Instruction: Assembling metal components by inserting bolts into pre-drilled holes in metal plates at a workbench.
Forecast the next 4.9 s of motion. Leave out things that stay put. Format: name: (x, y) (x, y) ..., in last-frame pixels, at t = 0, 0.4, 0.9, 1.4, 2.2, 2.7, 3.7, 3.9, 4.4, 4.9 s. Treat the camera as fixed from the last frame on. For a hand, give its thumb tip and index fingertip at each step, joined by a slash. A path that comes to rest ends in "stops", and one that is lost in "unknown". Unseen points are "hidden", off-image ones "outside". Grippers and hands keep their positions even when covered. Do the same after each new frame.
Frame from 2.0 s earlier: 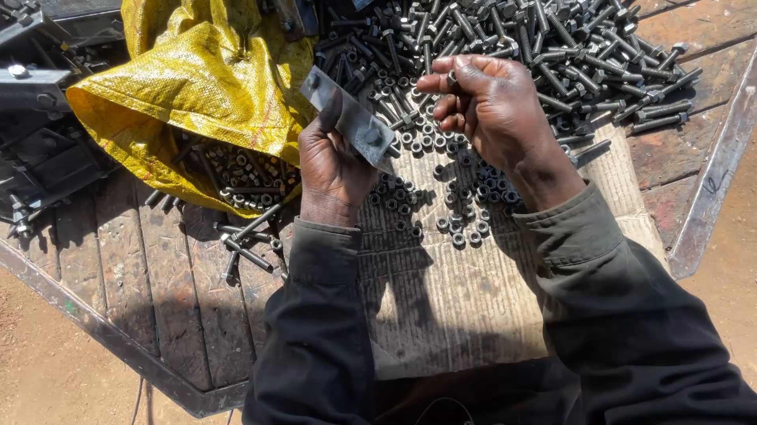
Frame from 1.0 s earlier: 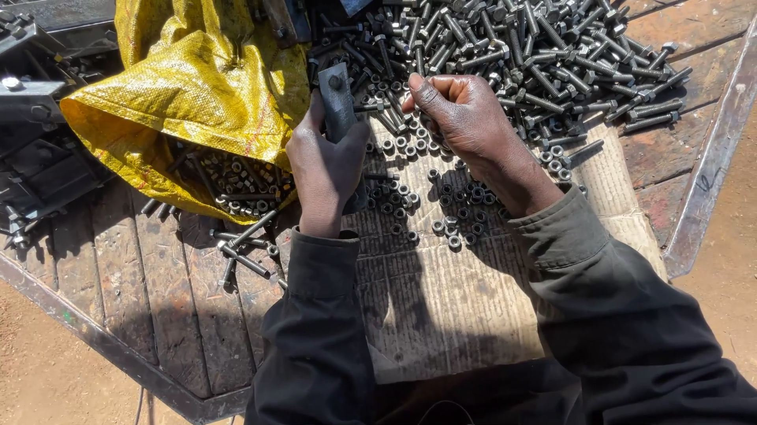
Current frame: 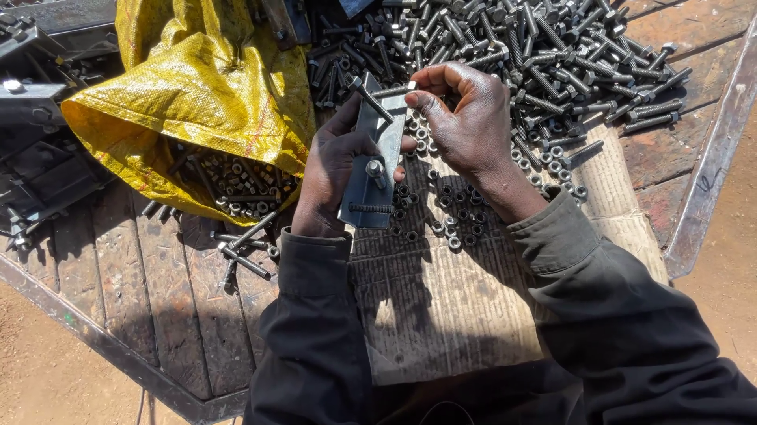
left hand: (384, 143)/(389, 94) (382, 150)/(375, 88) (387, 120)/(390, 99) (385, 151)/(392, 102) (384, 143)/(389, 103) (379, 149)/(387, 101) (383, 148)/(387, 100) (386, 153)/(390, 100) (370, 149)/(376, 98) (370, 150)/(376, 96)
right hand: (407, 94)/(413, 83) (405, 90)/(417, 98) (411, 86)/(441, 112) (407, 93)/(417, 95) (414, 96)/(415, 83) (411, 93)/(414, 81) (411, 95)/(419, 86) (417, 83)/(444, 110) (423, 62)/(425, 107) (425, 53)/(421, 98)

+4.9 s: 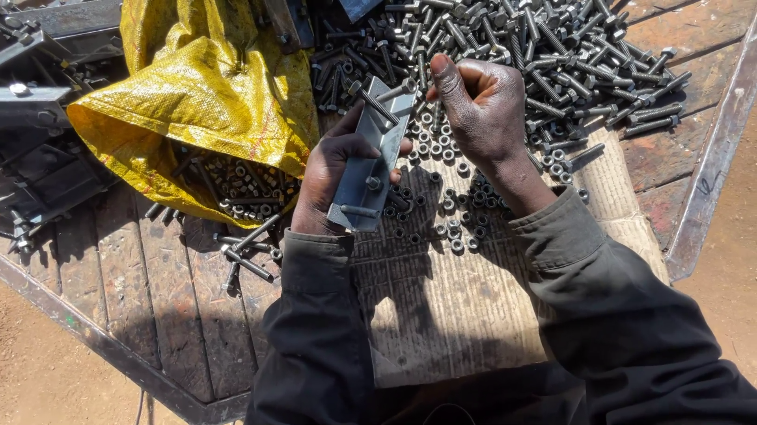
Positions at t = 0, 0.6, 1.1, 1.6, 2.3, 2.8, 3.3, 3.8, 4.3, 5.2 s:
steel angle bracket with bolts: (371, 156) (380, 156) (376, 155) (376, 157) (381, 157) (366, 147) (356, 147) (351, 146) stops
small steel hex nut: (409, 86) (423, 91) (412, 87) (409, 90) (414, 92) (374, 88) hidden hidden hidden hidden
small steel hex nut: hidden hidden hidden hidden hidden (470, 89) (417, 109) (385, 150) (379, 157) (380, 164)
left hand: (377, 152)/(383, 99) (387, 151)/(385, 96) (382, 150)/(378, 94) (380, 152)/(375, 100) (385, 150)/(387, 104) (359, 128)/(385, 123) (344, 119)/(348, 107) (338, 122)/(337, 116) (335, 124)/(326, 109) (338, 124)/(330, 108)
right hand: (433, 57)/(428, 101) (430, 64)/(441, 121) (428, 64)/(436, 120) (426, 59)/(423, 104) (423, 66)/(423, 99) (478, 64)/(467, 59) (420, 93)/(408, 99) (387, 149)/(409, 139) (372, 161)/(374, 147) (372, 144)/(376, 126)

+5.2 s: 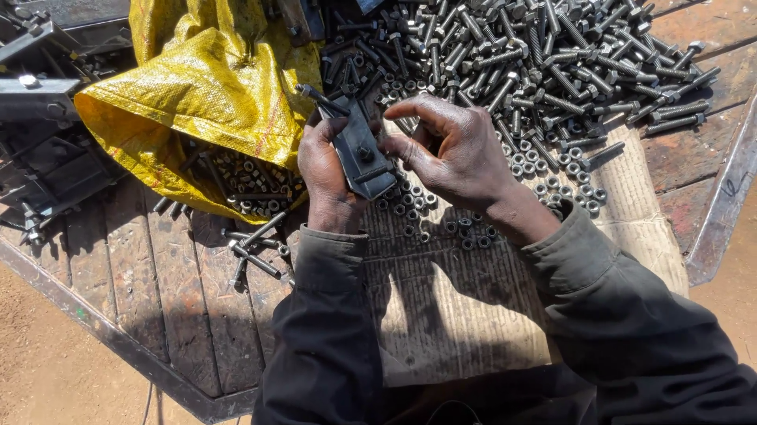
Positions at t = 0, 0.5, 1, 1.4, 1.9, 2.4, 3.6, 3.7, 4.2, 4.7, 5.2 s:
steel angle bracket with bolts: (358, 146) (358, 148) (359, 149) (359, 148) (359, 150) (360, 150) (359, 150) (360, 151) (361, 151) (361, 151) (302, 226)
small steel hex nut: (389, 162) (389, 163) (388, 161) (388, 159) (387, 162) (384, 163) hidden hidden hidden hidden (342, 273)
left hand: (346, 119)/(338, 103) (332, 125)/(320, 112) (332, 124)/(320, 111) (341, 122)/(329, 108) (339, 125)/(328, 113) (339, 119)/(328, 106) (334, 123)/(324, 115) (332, 121)/(323, 113) (340, 119)/(329, 111) (328, 121)/(318, 113) (259, 214)/(240, 182)
right hand: (382, 141)/(386, 122) (383, 170)/(368, 126) (386, 140)/(382, 126) (378, 174)/(367, 121) (386, 141)/(383, 140) (377, 160)/(373, 148) (378, 160)/(384, 161) (378, 158)/(384, 162) (377, 164)/(384, 161) (382, 151)/(391, 160) (397, 113)/(410, 147)

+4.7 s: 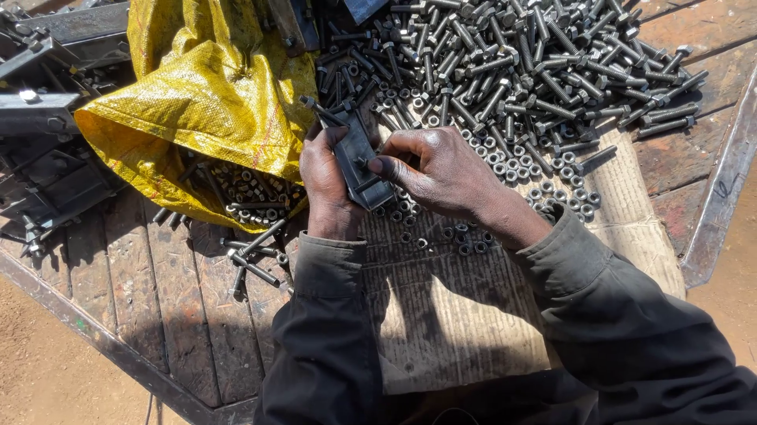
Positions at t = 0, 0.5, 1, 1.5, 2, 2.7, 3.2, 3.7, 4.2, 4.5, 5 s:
steel angle bracket with bolts: (357, 158) (297, 235) (32, 281) (64, 207) stops
steel angle bracket with bolts: (367, 8) (367, 8) (367, 8) (367, 8) (367, 8) outside (366, 100) (221, 155) (268, 152) (253, 173) (265, 176)
small steel hex nut: hidden (337, 279) (86, 291) hidden hidden hidden hidden hidden hidden hidden hidden
small steel hex nut: hidden hidden hidden hidden hidden hidden hidden hidden hidden (404, 150) (427, 95)
left hand: (323, 130)/(314, 122) (254, 223)/(236, 192) outside (13, 172)/outside (363, 48)/(363, 15) outside (346, 85)/(354, 93) (284, 108)/(293, 115) (285, 107)/(301, 107) (276, 106)/(292, 111) (275, 108)/(301, 115)
right hand: (374, 159)/(384, 168) (388, 121)/(402, 155) (383, 138)/(399, 159) (382, 135)/(410, 160) (460, 59)/(463, 85) (451, 66)/(452, 88) (418, 146)/(420, 152) (423, 203)/(414, 198) (412, 180)/(391, 184) (405, 155)/(399, 144) (444, 63)/(419, 84)

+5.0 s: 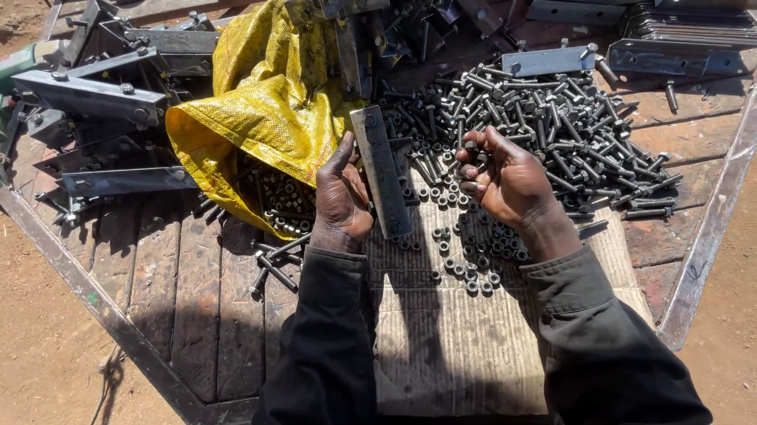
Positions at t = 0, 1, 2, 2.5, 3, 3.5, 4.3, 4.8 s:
steel angle bracket with bolts: (381, 172) (387, 184) (412, 194) (415, 197) (400, 189) (398, 193) (396, 191) (387, 169)
small steel hex nut: (470, 148) (459, 154) (451, 157) (451, 156) (452, 155) (441, 158) (436, 162) hidden
left hand: (352, 133)/(369, 143) (367, 137)/(397, 141) (398, 148)/(419, 154) (398, 154)/(421, 161) (392, 145)/(408, 152) (403, 141)/(413, 147) (395, 147)/(406, 155) (377, 139)/(389, 139)
right hand: (489, 125)/(465, 138) (457, 150)/(460, 157) (444, 157)/(440, 147) (457, 146)/(457, 176) (461, 140)/(450, 146) (445, 150)/(437, 157) (445, 153)/(435, 168) (478, 139)/(459, 147)

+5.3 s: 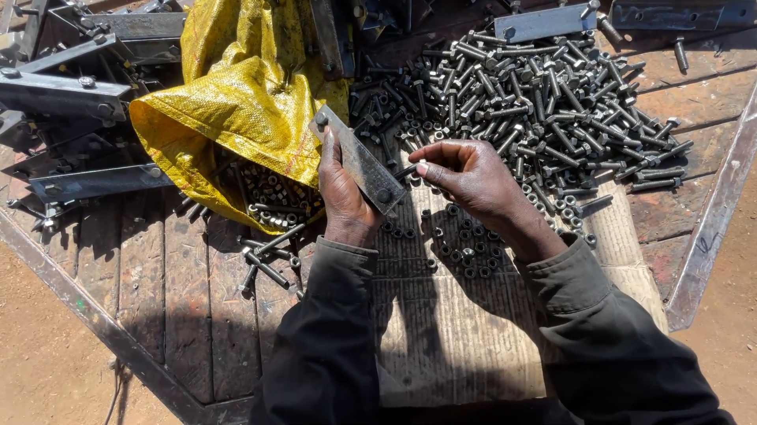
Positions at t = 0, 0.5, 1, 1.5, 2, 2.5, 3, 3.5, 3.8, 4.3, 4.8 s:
steel angle bracket with bolts: (360, 161) (362, 162) (366, 164) (350, 166) (347, 167) (348, 166) (351, 167) (352, 166) (368, 162) (376, 164) (403, 170)
small steel hex nut: (421, 168) (421, 174) (429, 177) (412, 165) (409, 167) (409, 169) (411, 170) (407, 173) (412, 167) (419, 159) (418, 160)
left hand: (335, 121)/(359, 118) (344, 110)/(368, 109) (347, 108)/(374, 108) (326, 124)/(355, 130) (316, 124)/(344, 130) (322, 126)/(349, 133) (331, 120)/(358, 127) (333, 116)/(360, 124) (367, 122)/(368, 126) (396, 150)/(351, 120) (399, 164)/(394, 118)
right hand: (416, 169)/(412, 159) (418, 162)/(424, 178) (429, 142)/(432, 190) (419, 151)/(414, 184) (424, 150)/(413, 162) (419, 153)/(416, 179) (419, 147)/(423, 187) (421, 148)/(424, 185) (381, 211)/(391, 209) (471, 131)/(468, 116) (481, 104)/(449, 122)

